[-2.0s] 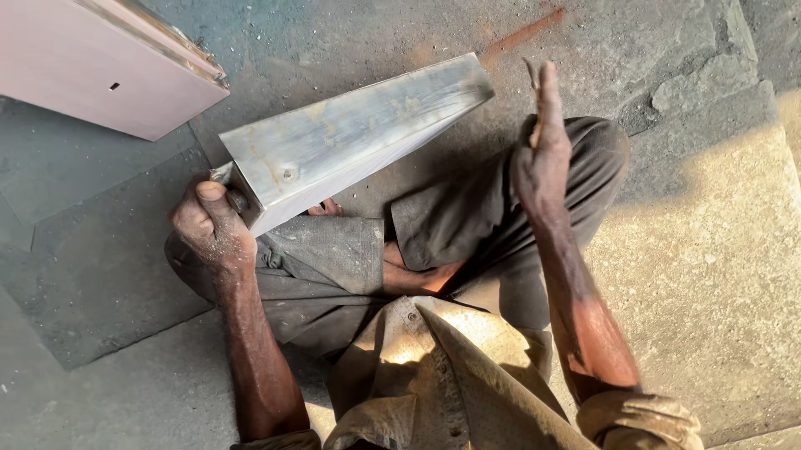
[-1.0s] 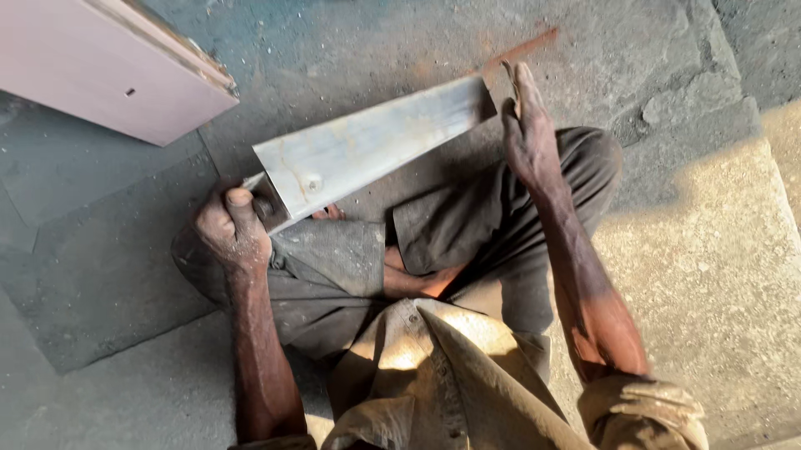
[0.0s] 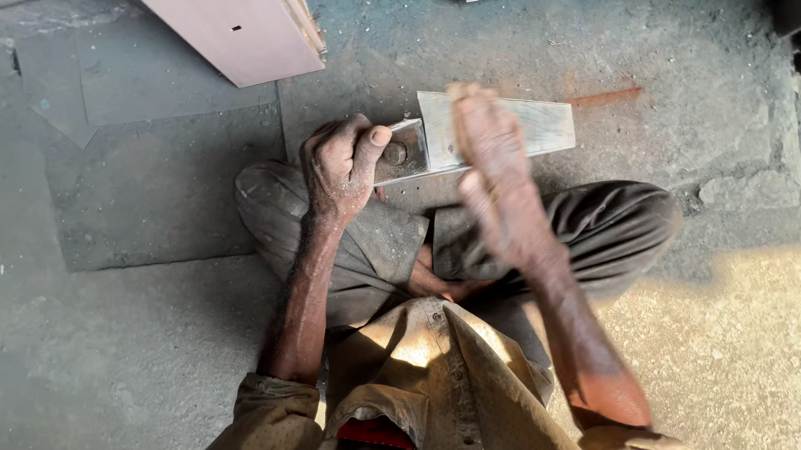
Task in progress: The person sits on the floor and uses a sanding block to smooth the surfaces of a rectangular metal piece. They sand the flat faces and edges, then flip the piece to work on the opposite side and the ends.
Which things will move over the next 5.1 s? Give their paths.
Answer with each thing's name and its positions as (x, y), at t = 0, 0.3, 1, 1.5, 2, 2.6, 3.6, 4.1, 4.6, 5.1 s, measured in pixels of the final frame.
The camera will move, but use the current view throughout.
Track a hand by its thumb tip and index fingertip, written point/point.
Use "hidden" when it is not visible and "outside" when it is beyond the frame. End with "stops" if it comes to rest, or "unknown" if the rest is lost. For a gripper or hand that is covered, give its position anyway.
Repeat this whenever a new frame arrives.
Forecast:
rectangular metal box panel with pale pink face: (444, 132) (457, 121) (454, 129) (447, 133) (446, 134) (488, 120) (433, 110) (435, 106) (423, 111) (433, 114)
folded brown sandpaper pad: (539, 122) (534, 122) (537, 155) (473, 176) (544, 144) (421, 131) (457, 96) (485, 86) (536, 72) (541, 79)
left hand: (383, 136)/(366, 148) (367, 106)/(365, 128) (338, 115)/(339, 134) (327, 115)/(323, 137) (331, 129)/(329, 146) (343, 117)/(337, 142) (343, 90)/(352, 97) (338, 81)/(354, 112) (323, 80)/(337, 116) (329, 91)/(344, 111)
right hand: (484, 175)/(485, 109) (498, 145)/(533, 100) (517, 157)/(541, 121) (477, 175)/(500, 138) (554, 163)/(559, 122) (461, 194)/(451, 134) (456, 120)/(491, 68) (481, 110)/(509, 59) (523, 87)/(555, 49) (514, 93)/(535, 55)

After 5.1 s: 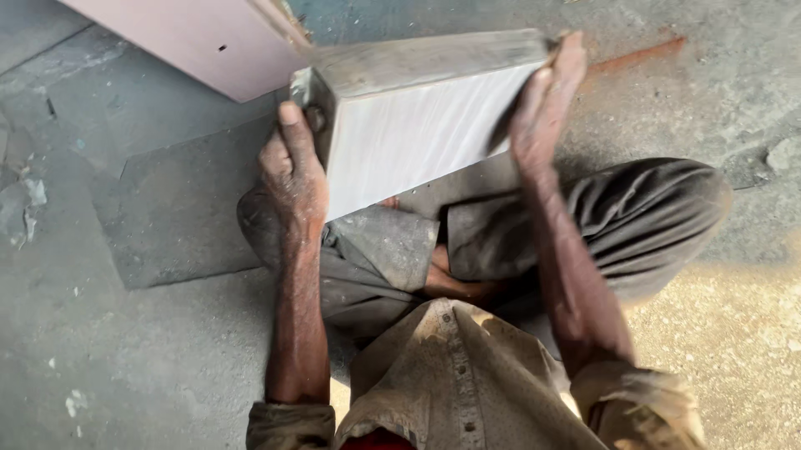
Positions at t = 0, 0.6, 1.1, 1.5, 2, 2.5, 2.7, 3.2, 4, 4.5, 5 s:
rectangular metal box panel with pale pink face: (419, 115) (402, 115) (419, 124) (411, 126) (413, 126) (422, 122) (461, 119) (391, 129) (393, 131) (440, 127) (423, 146)
folded brown sandpaper pad: (551, 50) (497, 79) (456, 101) (460, 99) (547, 73) (492, 99) (381, 131) (528, 79) (533, 78) (329, 160) (658, 134)
left hand: (291, 112)/(322, 124) (301, 113)/(324, 110) (288, 122)/(318, 148) (278, 131)/(312, 153) (283, 132)/(316, 149) (305, 121)/(327, 140) (297, 133)/(322, 158) (262, 138)/(297, 172) (259, 147)/(298, 160) (282, 147)/(314, 168) (268, 138)/(312, 156)
right hand: (518, 74)/(542, 21) (427, 141)/(454, 84) (487, 123)/(509, 68) (468, 133)/(491, 79) (516, 90)/(549, 49) (456, 128)/(497, 72) (405, 175)/(431, 111) (504, 108)/(536, 72) (518, 99)/(543, 69) (366, 208)/(362, 137) (689, 139)/(703, 104)

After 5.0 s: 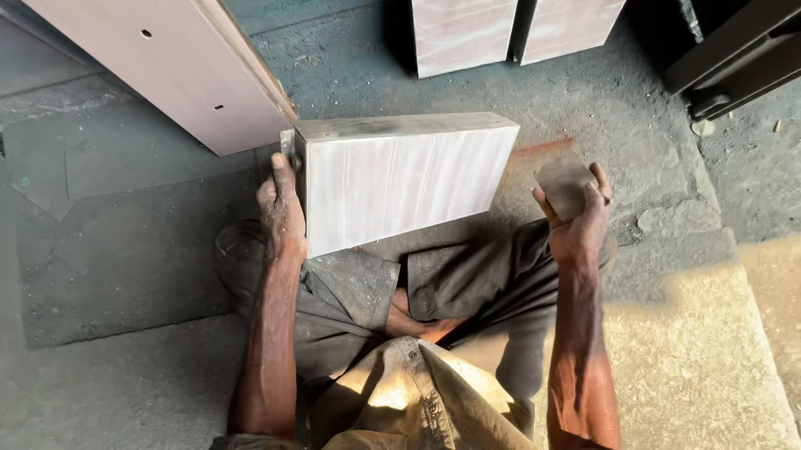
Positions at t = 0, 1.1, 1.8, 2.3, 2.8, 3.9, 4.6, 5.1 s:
rectangular metal box panel with pale pink face: (400, 179) (424, 169) (429, 169) (424, 176) (417, 181) (411, 182) (420, 177) (422, 177)
folded brown sandpaper pad: (566, 185) (486, 147) (508, 182) (484, 146) (478, 117) (496, 145) (524, 188) (534, 194)
left hand: (276, 159)/(306, 183) (331, 157)/(332, 171) (338, 153)/(331, 167) (337, 154)/(329, 168) (337, 151)/(325, 167) (326, 172)/(325, 187) (332, 158)/(326, 175) (337, 155)/(330, 170)
right hand: (585, 187)/(590, 166) (487, 129)/(517, 118) (492, 167)/(521, 156) (476, 147)/(512, 131) (473, 132)/(505, 112) (492, 147)/(498, 141) (522, 164)/(510, 170) (537, 183)/(524, 184)

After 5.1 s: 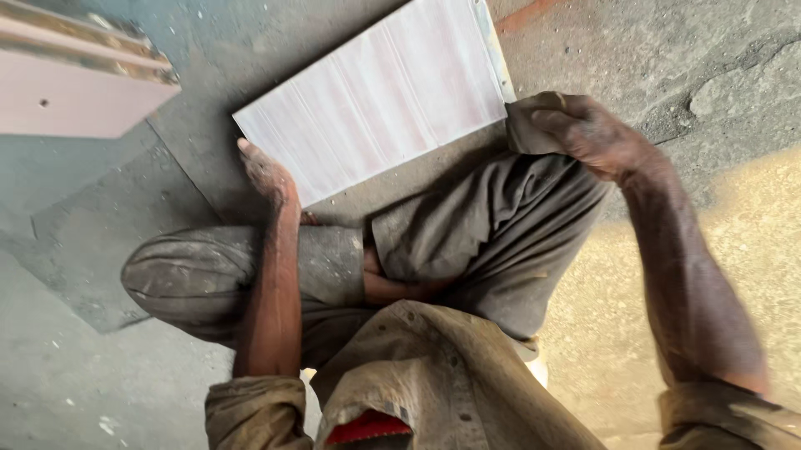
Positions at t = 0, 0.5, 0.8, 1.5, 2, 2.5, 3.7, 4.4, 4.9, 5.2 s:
rectangular metal box panel with pale pink face: (376, 103) (374, 95) (372, 94) (372, 96) (372, 97) (374, 100) (370, 102) (365, 105) (367, 108) (360, 117)
folded brown sandpaper pad: (531, 125) outside (523, 61) (552, 76) outside outside (518, 68) (467, 109) (462, 70) (410, 19)
right hand: (532, 111)/(516, 103) (475, 13)/outside (508, 95)/(477, 60) (553, 97)/(535, 48) (474, 14)/outside (466, 22)/outside (514, 122)/(482, 82) (449, 144)/(481, 98) (424, 100)/(472, 53) (401, 42)/outside

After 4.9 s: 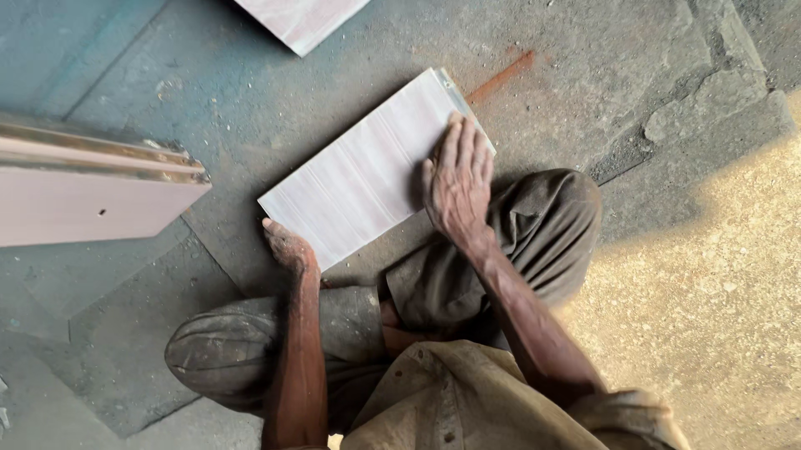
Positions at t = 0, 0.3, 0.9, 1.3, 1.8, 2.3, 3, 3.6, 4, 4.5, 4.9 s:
rectangular metal box panel with pale pink face: (373, 172) (368, 181) (373, 173) (369, 178) (355, 191) (356, 189) (351, 192) (357, 193) (363, 185) (370, 175) (374, 173)
folded brown sandpaper pad: (451, 125) (401, 95) (451, 176) (445, 170) (396, 102) (420, 147) (402, 107) (402, 94) (425, 119) (512, 124) (474, 87)
left hand: (259, 213)/(267, 214) (259, 212)/(264, 217) (259, 215)/(267, 223) (258, 219)/(271, 229) (257, 219)/(261, 233) (252, 229)/(262, 240) (254, 228)/(261, 242) (256, 231)/(265, 238) (256, 229)/(270, 234) (256, 218)/(262, 224) (258, 217)/(264, 224)
right hand: (423, 154)/(456, 110) (396, 113)/(427, 70) (424, 162)/(457, 121) (421, 167)/(457, 128) (394, 128)/(433, 83) (414, 165)/(454, 121) (393, 125)/(426, 80) (393, 121)/(432, 82) (409, 125)/(442, 90) (533, 113)/(530, 97) (443, 89)/(480, 71)

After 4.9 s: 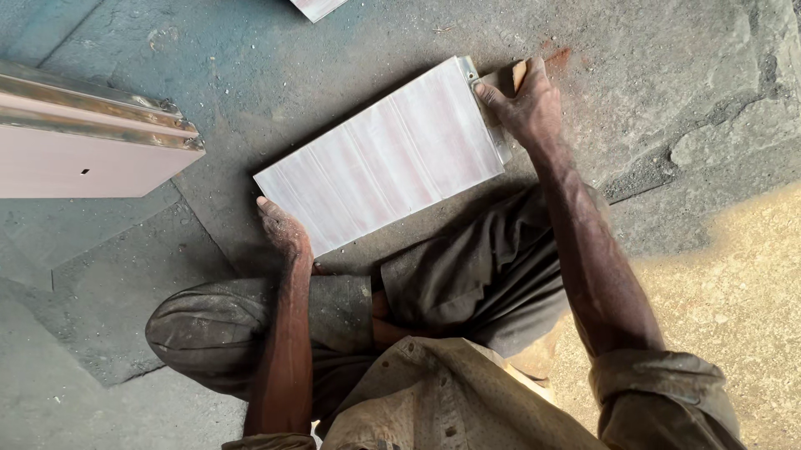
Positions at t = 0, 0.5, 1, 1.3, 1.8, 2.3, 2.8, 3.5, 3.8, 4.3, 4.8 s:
rectangular metal box panel with pale pink face: (383, 157) (383, 156) (381, 151) (382, 149) (395, 177) (351, 137) (364, 135) (386, 107) (369, 133) (385, 118) (379, 124)
folded brown sandpaper pad: (503, 81) (488, 41) (542, 135) (568, 156) (553, 241) (372, 257) (362, 104) (316, 168) (344, 122) (398, 35) (423, 66)
left hand: (256, 193)/(261, 198) (259, 193)/(265, 197) (256, 190)/(261, 189) (262, 193)/(279, 190) (272, 231)/(300, 201) (281, 209)/(287, 198) (297, 201)/(300, 202) (312, 198)/(316, 199) stops
right hand: (470, 80)/(512, 64) (458, 53)/(503, 34) (528, 142)/(557, 124) (584, 151)/(591, 143) (544, 267)/(575, 207) (401, 268)/(366, 240) (340, 139)/(348, 53) (321, 181)/(298, 120) (330, 105)/(346, 19) (367, 74)/outside (395, 104)/(425, 24)

